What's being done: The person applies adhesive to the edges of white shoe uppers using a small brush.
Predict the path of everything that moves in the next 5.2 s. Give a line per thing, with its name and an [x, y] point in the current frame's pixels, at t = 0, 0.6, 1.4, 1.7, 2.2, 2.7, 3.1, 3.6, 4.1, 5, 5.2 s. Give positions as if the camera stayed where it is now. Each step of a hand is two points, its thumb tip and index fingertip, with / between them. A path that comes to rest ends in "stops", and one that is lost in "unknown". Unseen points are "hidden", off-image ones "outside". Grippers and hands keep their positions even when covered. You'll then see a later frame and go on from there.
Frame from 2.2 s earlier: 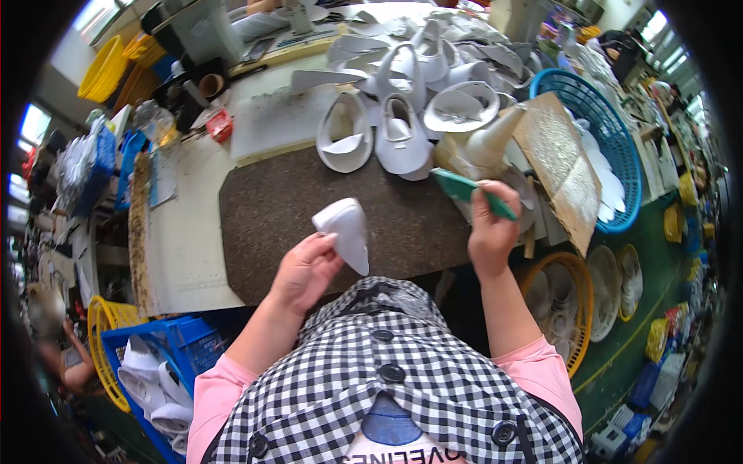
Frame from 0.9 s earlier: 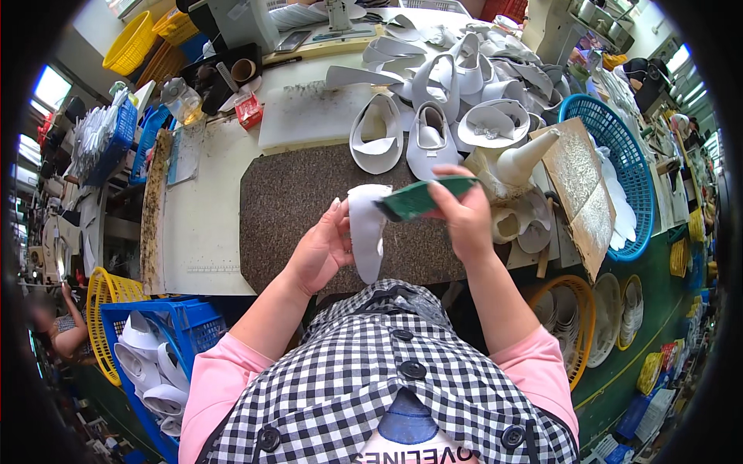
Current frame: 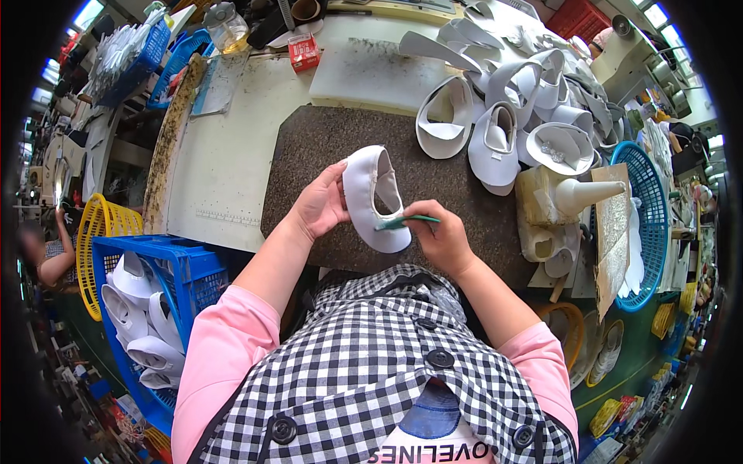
green glue brush: [407, 220] [406, 220] [409, 219] [381, 200] [360, 205] [429, 235] [485, 342] [504, 232] [457, 231] [452, 247] [433, 201]
white shoe upper: [376, 200] [354, 201] [350, 198] [236, 237] hidden hidden hidden hidden hidden hidden hidden
white shoe upper: [445, 117] [445, 117] [445, 117] [445, 117] [445, 117] [445, 117] [445, 118] [451, 206] [425, 229] [409, 202] [429, 213]
left hand: [341, 159]/[365, 164] [324, 173]/[338, 173] [328, 185]/[331, 180] [224, 250]/[222, 234] [95, 316]/[86, 318] [327, 138]/[330, 116] [433, 130]/[421, 131] [397, 171]/[410, 167] [384, 220]/[393, 180] [400, 181]/[399, 176] [421, 194]/[418, 182]
right hand: [406, 223]/[406, 212] [406, 225]/[399, 215] [409, 215]/[406, 207] [385, 196]/[384, 185] [364, 199]/[367, 185] [435, 235]/[444, 228] [492, 340]/[501, 339] [500, 236]/[500, 228] [440, 251]/[454, 233] [437, 249]/[442, 232] [422, 208]/[433, 189]

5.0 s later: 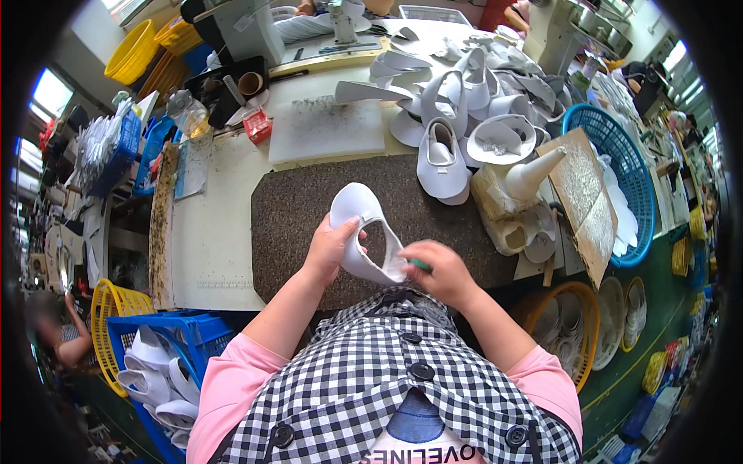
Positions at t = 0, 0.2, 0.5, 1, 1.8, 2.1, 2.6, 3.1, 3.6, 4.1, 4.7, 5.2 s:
green glue brush: [417, 263] [391, 228] [452, 236] [532, 246] [425, 235] [396, 233] [406, 215] [391, 248] [402, 249] [403, 260] [428, 219] [374, 263]
white shoe upper: [365, 234] [380, 239] [371, 239] [372, 234] [379, 232] [377, 232] [376, 205] [363, 247] [364, 253] [367, 239] [366, 246] [366, 247]
left hand: [357, 218]/[358, 214] [374, 224]/[372, 215] [356, 218]/[357, 217] [345, 204]/[347, 210] [360, 217]/[366, 213] [361, 223]/[367, 219] [358, 222]/[362, 213] [347, 277]/[344, 271] [347, 280]/[345, 275] [340, 259]/[340, 253] [343, 253]/[344, 257] [345, 263]/[338, 254]
right hand: [403, 268]/[404, 253] [383, 236]/[389, 217] [437, 237]/[430, 235] [533, 245]/[538, 236] [434, 231]/[435, 224] [402, 231]/[401, 223] [410, 214]/[410, 206] [394, 246]/[398, 235] [404, 245]/[406, 236] [405, 254]/[402, 247] [429, 215]/[429, 207] [384, 260]/[368, 258]

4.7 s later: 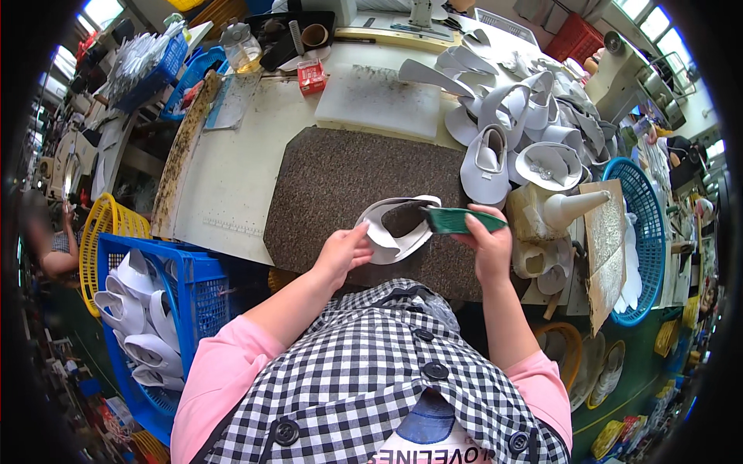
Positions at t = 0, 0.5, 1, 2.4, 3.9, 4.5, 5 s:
green glue brush: [463, 220] [397, 248] [421, 243] [546, 277] [471, 237] [405, 254] [404, 245]
white shoe upper: [396, 229] [391, 230] [394, 232] [428, 236] [433, 249] [393, 230] [380, 228]
left hand: [367, 229]/[366, 233] [364, 239]/[359, 229] [360, 242]/[360, 230] [421, 231]/[420, 229] [390, 205]/[422, 214] [353, 181]/[390, 190] [358, 236]/[368, 239]
right hand: [466, 217]/[467, 209] [407, 248]/[393, 242] [428, 250]/[418, 240] [551, 273]/[554, 269] [469, 235]/[473, 226] [420, 261]/[405, 253] [407, 252]/[403, 242]

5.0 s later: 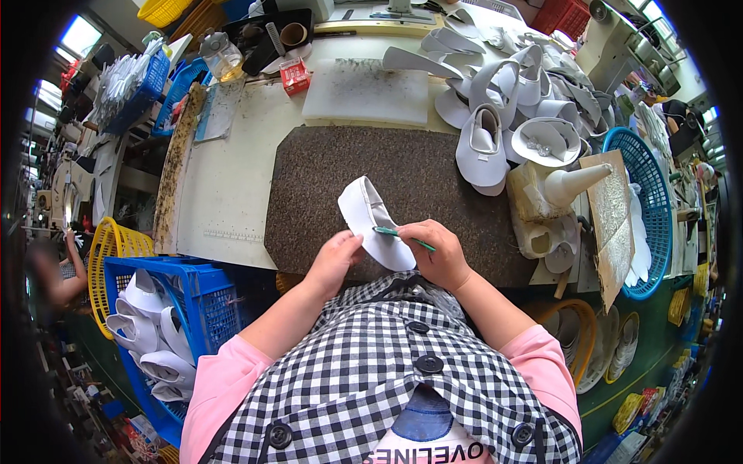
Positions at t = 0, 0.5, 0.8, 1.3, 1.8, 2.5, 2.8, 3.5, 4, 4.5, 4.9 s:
green glue brush: [403, 237] [416, 228] [395, 244] [406, 229] [453, 226] [556, 257] [556, 267] [418, 200] [425, 247] [437, 267] [444, 239]
white shoe upper: [375, 223] [382, 227] [374, 217] [349, 217] [376, 227] [389, 202] [389, 202] [398, 226] [390, 214] [403, 212] [393, 210]
left hand: [356, 232]/[367, 233] [354, 217]/[370, 215] [339, 223]/[357, 223] [326, 228]/[342, 225] [330, 214]/[337, 215] [345, 234]/[348, 235] [352, 213]/[356, 214] [363, 204]/[371, 200] [362, 184]/[369, 183] [385, 177]/[390, 175] [369, 186]/[374, 184]
right hand: [407, 243]/[401, 233] [418, 235]/[411, 223] [399, 248]/[383, 239] [410, 233]/[402, 225] [456, 234]/[454, 221] [563, 254]/[566, 249] [563, 261]/[564, 256] [420, 205]/[417, 196] [434, 251]/[419, 242] [443, 275]/[430, 267] [445, 245]/[437, 240]

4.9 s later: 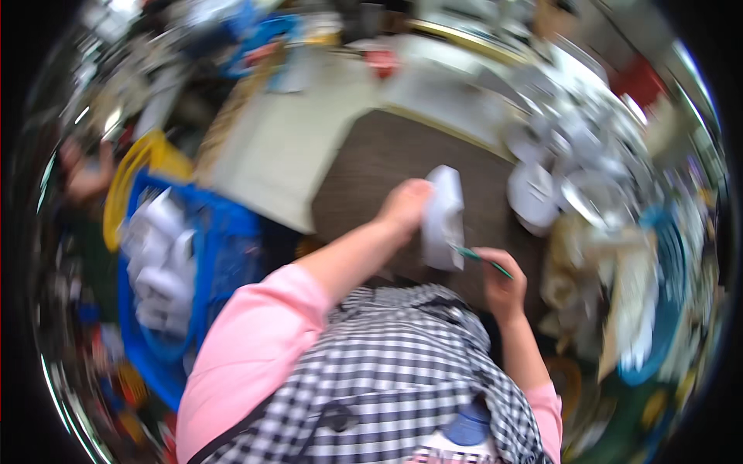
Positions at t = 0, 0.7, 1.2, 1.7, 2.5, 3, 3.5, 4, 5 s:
green glue brush: [482, 260] [446, 212] [378, 210] [362, 223] [525, 374] [549, 353] [557, 326] [570, 317] [541, 276]
white shoe upper: [442, 218] [169, 182] [150, 257] [150, 257] hidden hidden hidden hidden hidden
white shoe upper: [502, 86] [502, 86] [502, 86] [502, 86] [502, 86] [509, 101] [457, 193] [457, 207] [449, 190]
left hand: [430, 188]/[434, 188] [127, 226]/[131, 218] [149, 297]/[154, 291] [121, 237]/[117, 224] [516, 137]/[506, 117] [505, 117]/[506, 105] [460, 170]/[453, 155] [456, 188]/[454, 185] [445, 179]/[446, 171]
right hand: [480, 266]/[476, 258] [457, 208]/[456, 198] [384, 202]/[385, 191] [368, 220]/[368, 211] [533, 377]/[537, 373] [550, 355]/[557, 352] [557, 329]/[567, 322] [574, 316]/[581, 311] [545, 273]/[551, 267]

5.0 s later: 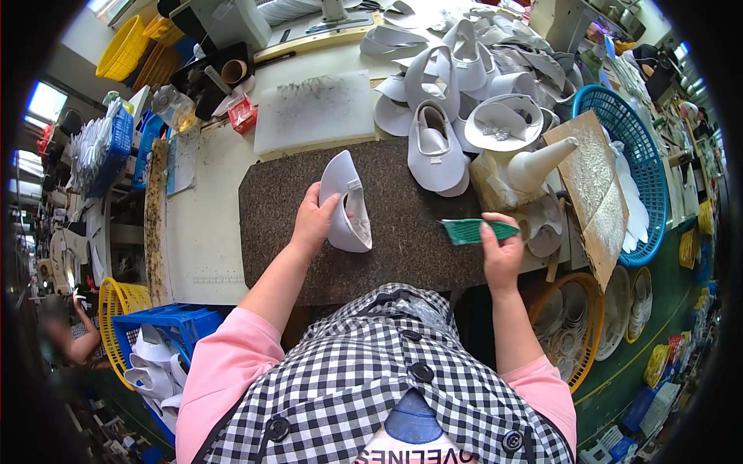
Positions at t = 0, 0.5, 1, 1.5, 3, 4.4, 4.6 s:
green glue brush: [479, 231] [369, 199] [377, 213] [380, 237] [362, 259] [530, 239] [532, 255]
white shoe upper: [345, 203] [350, 205] [352, 206] [344, 240] [344, 276] [357, 226] [349, 231]
left hand: [336, 196]/[335, 185] [341, 197]/[340, 189] [352, 259]/[352, 241] [343, 281]/[350, 265] [328, 266]/[326, 259] [337, 240]/[334, 239] [327, 247]/[327, 250]
right hand: [482, 226]/[485, 217] [375, 201]/[372, 191] [381, 208]/[380, 197] [384, 231]/[383, 220] [365, 258]/[359, 248] [535, 236]/[539, 230] [538, 249]/[541, 243]

